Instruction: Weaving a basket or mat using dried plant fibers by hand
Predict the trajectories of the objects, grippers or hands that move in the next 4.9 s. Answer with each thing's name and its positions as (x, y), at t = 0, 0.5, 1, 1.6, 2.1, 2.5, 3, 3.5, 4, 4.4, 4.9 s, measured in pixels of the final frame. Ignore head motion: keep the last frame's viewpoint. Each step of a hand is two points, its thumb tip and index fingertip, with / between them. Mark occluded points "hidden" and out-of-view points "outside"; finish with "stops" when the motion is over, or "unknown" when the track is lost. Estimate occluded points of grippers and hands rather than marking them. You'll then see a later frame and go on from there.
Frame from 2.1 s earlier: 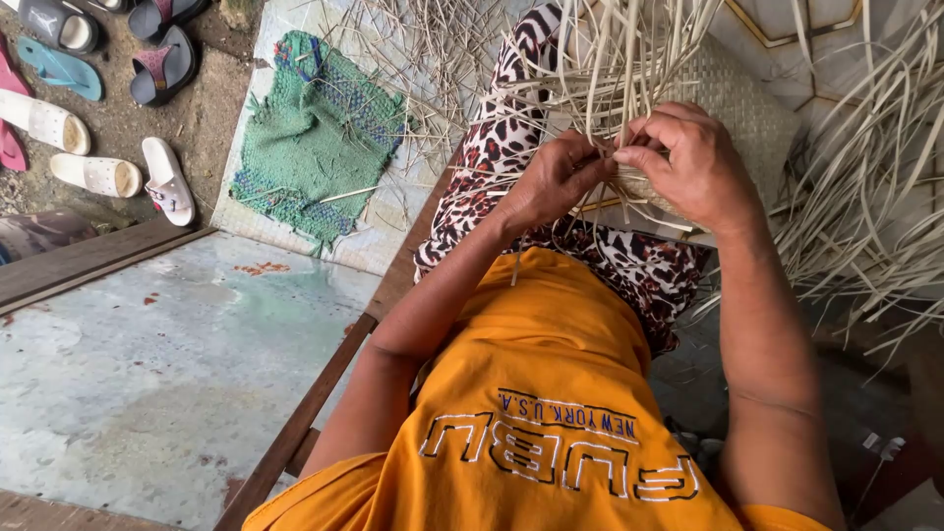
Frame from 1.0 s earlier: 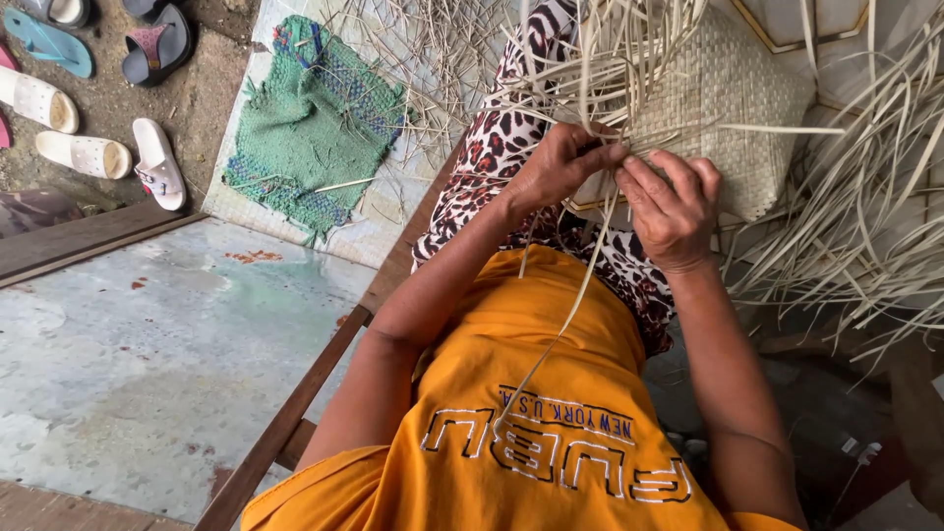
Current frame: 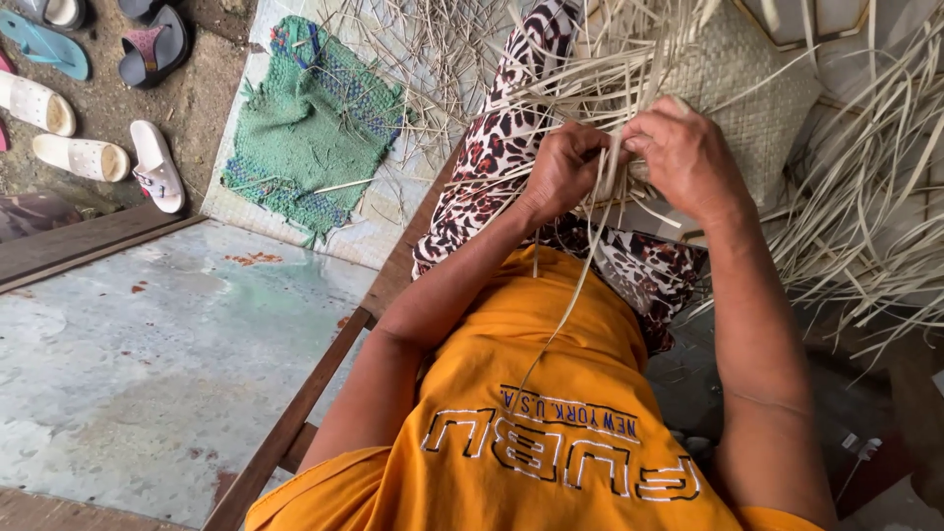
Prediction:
partly woven straw basket: (705, 96) (706, 107) (701, 113) (706, 114) (707, 109) (701, 106) (690, 93) (690, 72) (695, 82) (697, 85) (681, 103)
left hand: (613, 157)/(620, 151) (617, 154)/(623, 158) (614, 113)/(606, 159) (604, 165)/(608, 166) (601, 167)/(609, 162) (611, 166)/(611, 168) (615, 155)/(617, 156) (628, 147)/(620, 151) (625, 140)/(630, 137) (622, 143)/(630, 137) (612, 141)/(610, 156)
right hand: (633, 148)/(630, 144) (590, 192)/(592, 180) (608, 192)/(615, 187) (616, 189)/(620, 190) (629, 178)/(636, 170) (619, 149)/(625, 145) (636, 144)/(636, 144) (640, 108)/(638, 105) (656, 123)/(664, 139) (655, 127)/(667, 142) (722, 83)/(743, 126)

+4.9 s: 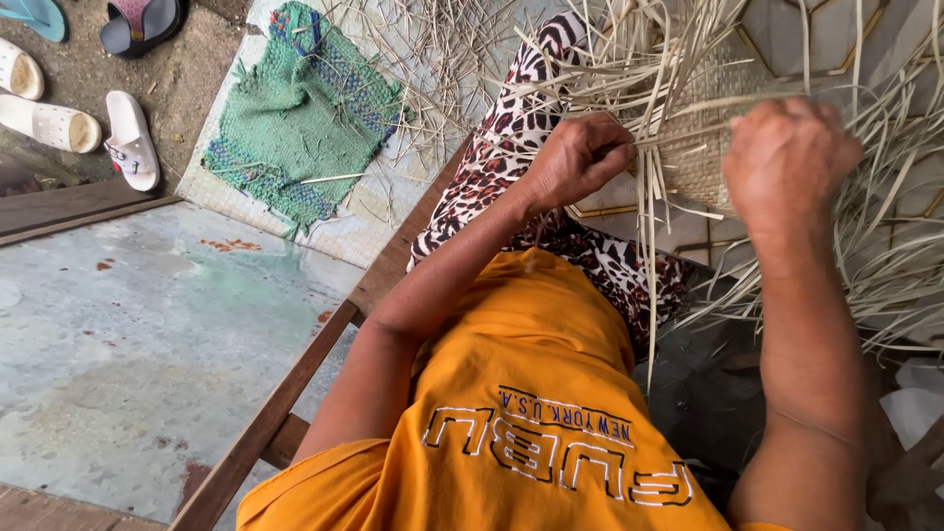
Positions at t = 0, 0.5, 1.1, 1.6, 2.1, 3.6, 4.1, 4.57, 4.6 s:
partly woven straw basket: (696, 118) (719, 107) (720, 107) (732, 113) (724, 107) (701, 127) (694, 138) (690, 130) (686, 129)
left hand: (631, 148)/(627, 163) (640, 146)/(641, 155) (636, 145)/(634, 154) (646, 147)/(647, 153) (643, 142)/(647, 150) (626, 165)/(624, 177) (622, 179)/(622, 193) (613, 161)/(611, 179) (613, 157)/(610, 176)
right hand: (732, 104)/(749, 145) (644, 138)/(655, 129) (641, 167)/(631, 172) (664, 167)/(664, 145) (650, 148)/(645, 155) (650, 141)/(649, 120) (673, 89)/(662, 102) (758, 48)/(751, 79) (726, 81)/(722, 97)

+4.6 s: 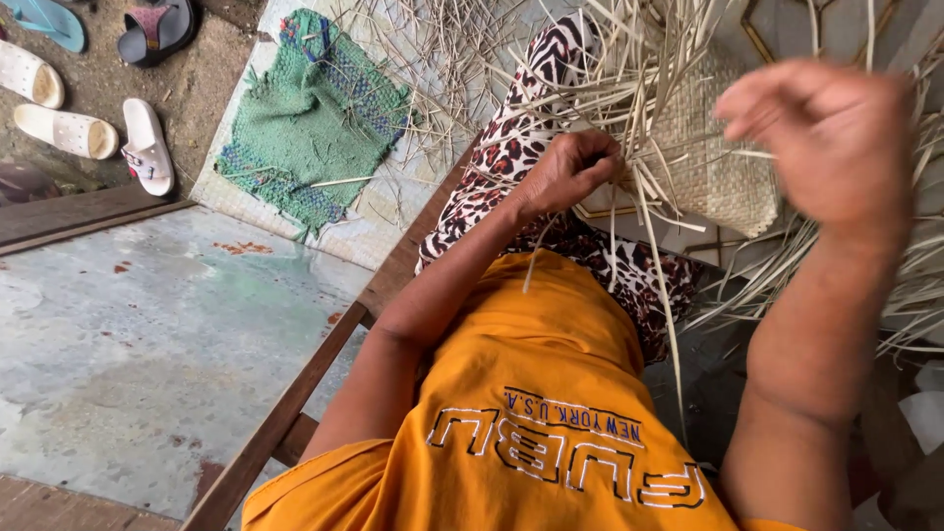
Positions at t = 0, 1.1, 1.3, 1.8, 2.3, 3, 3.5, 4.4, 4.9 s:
partly woven straw basket: (693, 130) (712, 122) (712, 120) (706, 114) (714, 116) (708, 113) (707, 116) (700, 123) (700, 122)
right hand: (733, 81)/(729, 97) (646, 164)/(640, 165) (635, 166)/(641, 159) (631, 152)/(627, 145) (648, 178)/(640, 178) (650, 183)/(642, 166) (640, 156)/(640, 155) (644, 152)/(653, 152) (635, 154)/(648, 152)

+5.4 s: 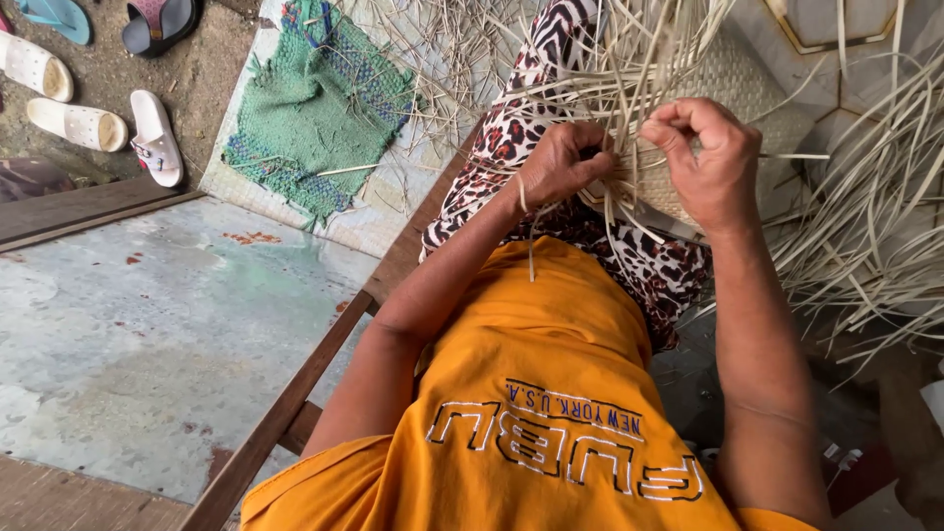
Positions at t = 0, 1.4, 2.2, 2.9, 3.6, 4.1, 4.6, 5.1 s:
partly woven straw basket: (702, 109) (697, 98) (709, 96) (715, 77) (704, 126) (721, 111) (729, 129) (732, 134)
left hand: (613, 156)/(606, 170) (620, 147)/(616, 160) (628, 159)/(617, 178) (638, 131)/(629, 145) (650, 165)/(634, 172) (629, 166)/(632, 167) (626, 168)/(618, 175) (624, 151)/(617, 180)
right hand: (649, 121)/(657, 121) (631, 171)/(636, 175) (654, 145)/(628, 143) (668, 152)/(650, 146) (714, 43)/(708, 19) (655, 161)/(657, 147) (656, 167)/(639, 158) (652, 170)/(633, 168)

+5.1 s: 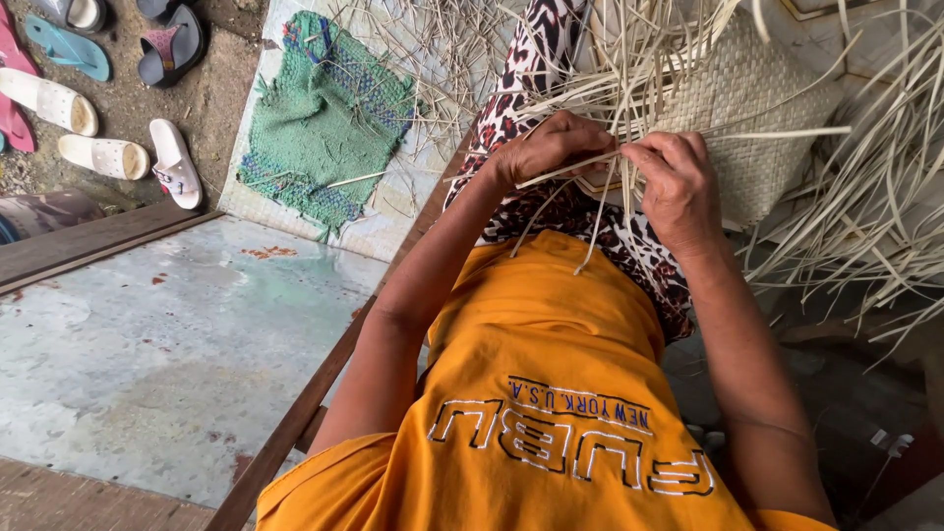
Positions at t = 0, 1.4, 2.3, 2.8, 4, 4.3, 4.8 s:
partly woven straw basket: (723, 109) (696, 75) (716, 77) (725, 77) (730, 82) (726, 86) (719, 83)
left hand: (612, 136)/(608, 167) (616, 136)/(624, 120) (621, 134)/(623, 126) (624, 129)/(630, 123) (629, 128)/(626, 138) (619, 122)/(623, 134) (617, 126)/(623, 127)
right hand: (645, 153)/(626, 153) (635, 115)/(629, 104) (643, 118)/(647, 124) (646, 118)/(655, 121) (622, 109)/(630, 110) (624, 146)/(623, 151) (631, 143)/(631, 125)

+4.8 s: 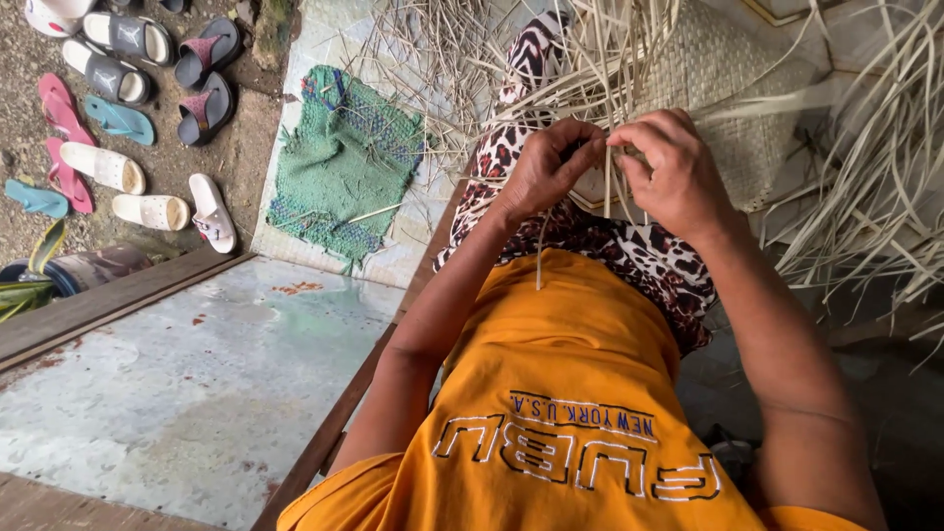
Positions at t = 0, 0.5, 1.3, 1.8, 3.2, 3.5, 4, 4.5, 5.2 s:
partly woven straw basket: (693, 94) (691, 92) (681, 94) (676, 97) (679, 110) stops
left hand: (600, 144)/(607, 143) (601, 146)/(609, 151) (593, 155)/(601, 164) (594, 163)/(599, 174) (600, 154)/(607, 160) (598, 157)/(602, 166) (592, 164)/(594, 176) (590, 159)/(588, 173) (593, 163)/(592, 181)
right hand: (618, 157)/(614, 141) (615, 146)/(611, 147) (612, 150)/(607, 146) (616, 136)/(616, 131) (639, 159)/(619, 153) (618, 159)/(603, 156) (601, 138)/(605, 141) (606, 166)/(604, 134) (605, 159)/(619, 159)

